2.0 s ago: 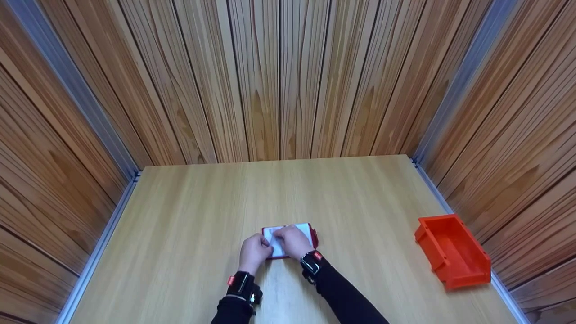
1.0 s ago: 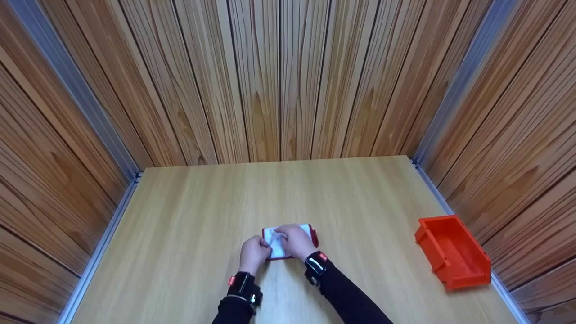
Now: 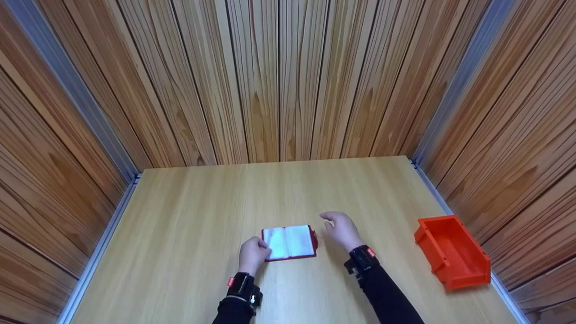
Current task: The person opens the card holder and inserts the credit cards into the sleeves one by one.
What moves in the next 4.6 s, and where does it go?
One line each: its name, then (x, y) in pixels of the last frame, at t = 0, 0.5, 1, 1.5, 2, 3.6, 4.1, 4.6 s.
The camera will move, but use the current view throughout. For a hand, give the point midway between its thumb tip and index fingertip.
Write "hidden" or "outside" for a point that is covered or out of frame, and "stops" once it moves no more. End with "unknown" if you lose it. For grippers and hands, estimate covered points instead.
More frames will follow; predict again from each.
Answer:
right hand: (328, 220) (351, 214) (388, 210) (417, 213) (439, 224) unknown

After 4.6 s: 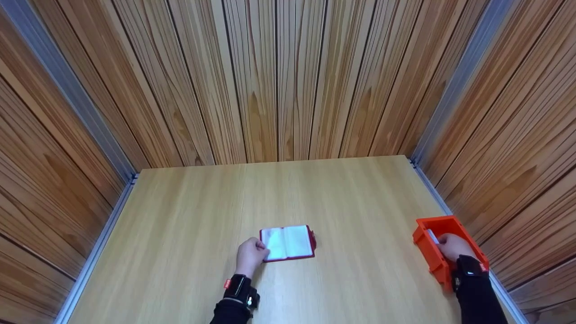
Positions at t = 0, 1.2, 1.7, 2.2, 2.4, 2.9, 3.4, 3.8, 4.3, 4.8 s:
white credit card: (433, 237) (443, 236) (449, 225) (432, 214) (425, 211) (400, 206) (374, 208) (356, 210) (332, 216) (315, 223)
right hand: (439, 246) (457, 233) (464, 222) (446, 210) (437, 208) (412, 205) (388, 207) (368, 210) (344, 216) (327, 222)

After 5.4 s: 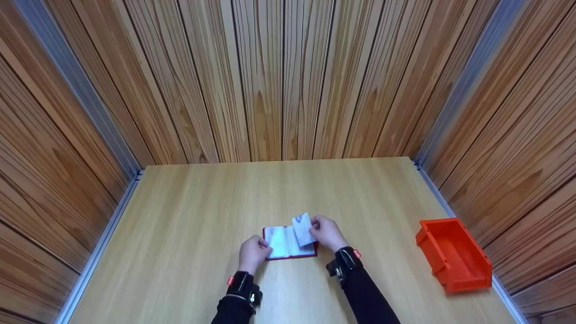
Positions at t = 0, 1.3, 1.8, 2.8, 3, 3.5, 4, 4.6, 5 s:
white credit card: (303, 229) (293, 238) (293, 238) (287, 239) (286, 239) (282, 241) (279, 241) stops
right hand: (316, 228) (306, 235) (306, 236) (301, 238) (300, 238) (296, 239) (294, 239) stops

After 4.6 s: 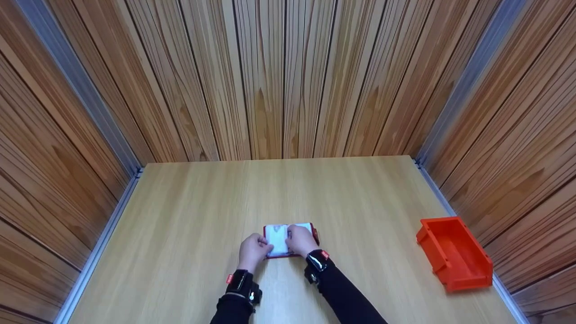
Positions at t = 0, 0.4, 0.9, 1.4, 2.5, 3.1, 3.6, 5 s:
right hand: (292, 239) (292, 240) (294, 241) (295, 230) (317, 231) (326, 231) stops

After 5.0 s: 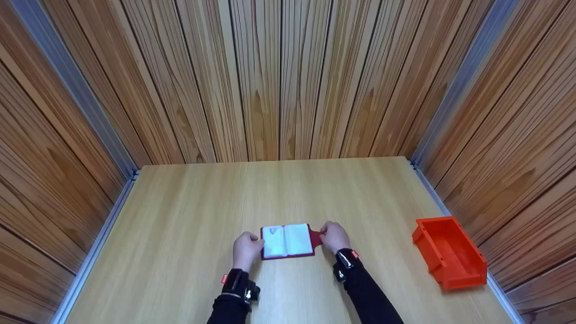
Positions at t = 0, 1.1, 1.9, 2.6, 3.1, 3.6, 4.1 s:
red card holder: (288, 241) (288, 241) (291, 239) (298, 239) stops
left hand: (265, 242) (265, 243) (272, 236) (289, 236) (295, 240) (298, 243) (300, 246)

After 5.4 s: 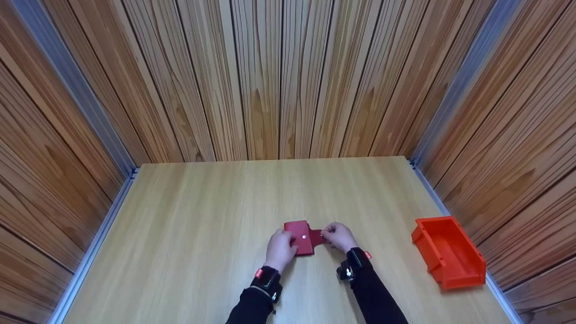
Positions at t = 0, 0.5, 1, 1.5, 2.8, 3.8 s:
right hand: (328, 234) (323, 233) (314, 233) stops

